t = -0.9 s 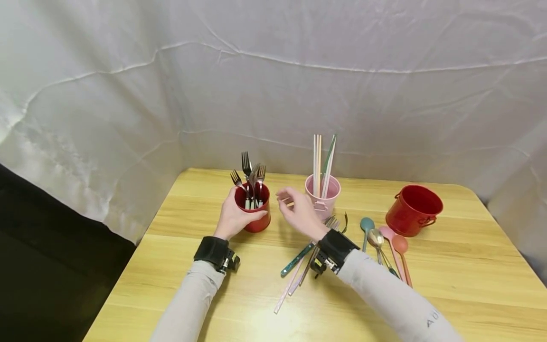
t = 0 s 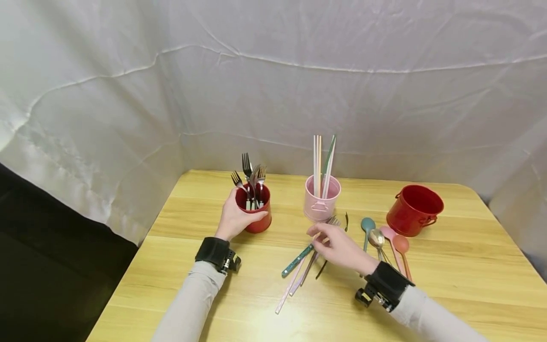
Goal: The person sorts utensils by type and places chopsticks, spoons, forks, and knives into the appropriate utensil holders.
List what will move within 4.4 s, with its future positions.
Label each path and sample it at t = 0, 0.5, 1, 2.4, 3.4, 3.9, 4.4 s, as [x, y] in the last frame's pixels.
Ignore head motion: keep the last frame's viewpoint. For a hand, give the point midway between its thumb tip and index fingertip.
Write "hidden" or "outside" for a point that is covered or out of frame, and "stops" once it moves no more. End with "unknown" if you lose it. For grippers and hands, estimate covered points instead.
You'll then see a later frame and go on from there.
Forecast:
black fork: [327, 262] [327, 262] [327, 262] [335, 248] [347, 229] [331, 222] [296, 199]
right hand: [313, 238] [337, 241] [337, 244] [333, 250] [346, 227] [328, 220] [294, 200]

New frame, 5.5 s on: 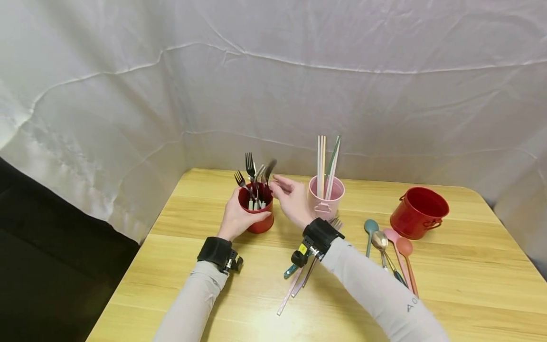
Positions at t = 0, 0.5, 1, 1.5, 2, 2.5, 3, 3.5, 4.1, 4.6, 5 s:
copper fork: [309, 272] [309, 272] [309, 272] [309, 272] [320, 255] [318, 254] [322, 255] [326, 258] [332, 252] [341, 235] [348, 224]
right hand: [274, 180] [286, 206] [310, 236] [323, 251] [318, 256] [316, 258] [319, 259] [321, 259] [325, 255] [336, 243] [337, 228]

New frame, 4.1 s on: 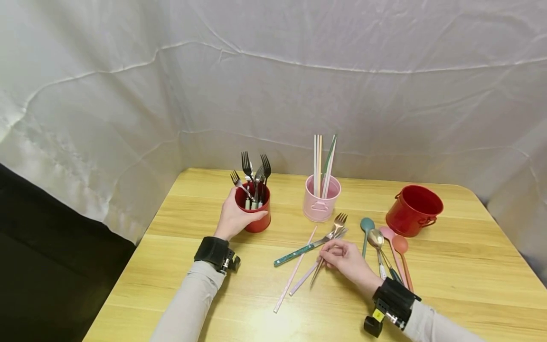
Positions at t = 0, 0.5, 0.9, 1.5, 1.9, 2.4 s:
copper fork: [327, 250] [336, 233] [341, 222] [318, 205] [296, 181] [277, 164]
right hand: [322, 254] [332, 242] [333, 226] [310, 208] [290, 185] [273, 166]

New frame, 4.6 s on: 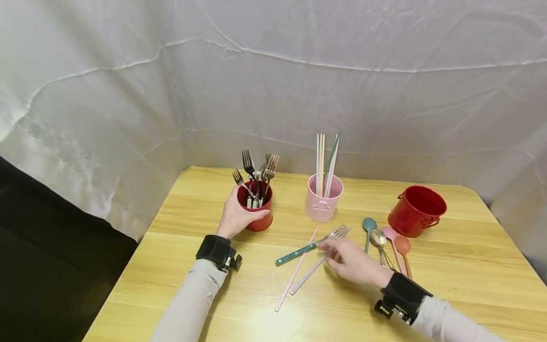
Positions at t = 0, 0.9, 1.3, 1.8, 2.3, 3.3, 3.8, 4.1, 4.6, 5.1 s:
fork with green handle: [312, 246] [312, 246] [312, 247] [314, 251] [318, 252] [334, 228] [338, 217] [338, 213] [336, 206] [313, 185]
right hand: [324, 254] [309, 251] [310, 253] [311, 254] [312, 255] [328, 231] [328, 226] [332, 222] [330, 207] [307, 188]

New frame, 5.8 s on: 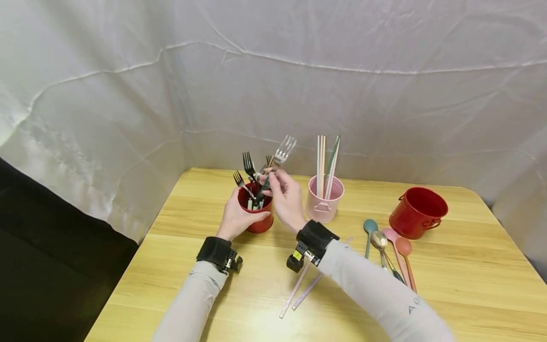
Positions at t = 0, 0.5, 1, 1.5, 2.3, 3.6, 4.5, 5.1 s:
fork with green handle: [273, 169] [261, 184] stops
lavender chopstick: [318, 277] [318, 277] [318, 277] [318, 277] [324, 271] [334, 277] [348, 260] [354, 266]
right hand: [269, 174] [275, 189] [301, 225] [322, 248] [325, 274] [332, 279] [349, 260] [353, 266]

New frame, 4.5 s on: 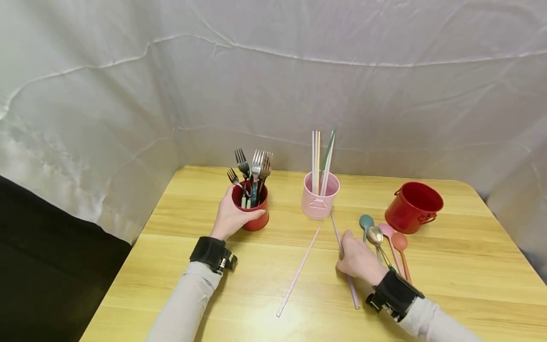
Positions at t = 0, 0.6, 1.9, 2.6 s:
lavender chopstick: [344, 258] [349, 264] [349, 240] [355, 179]
left hand: [256, 197] [256, 198] [248, 202] [280, 234]
right hand: [345, 256] [349, 262] [351, 238] [352, 185]

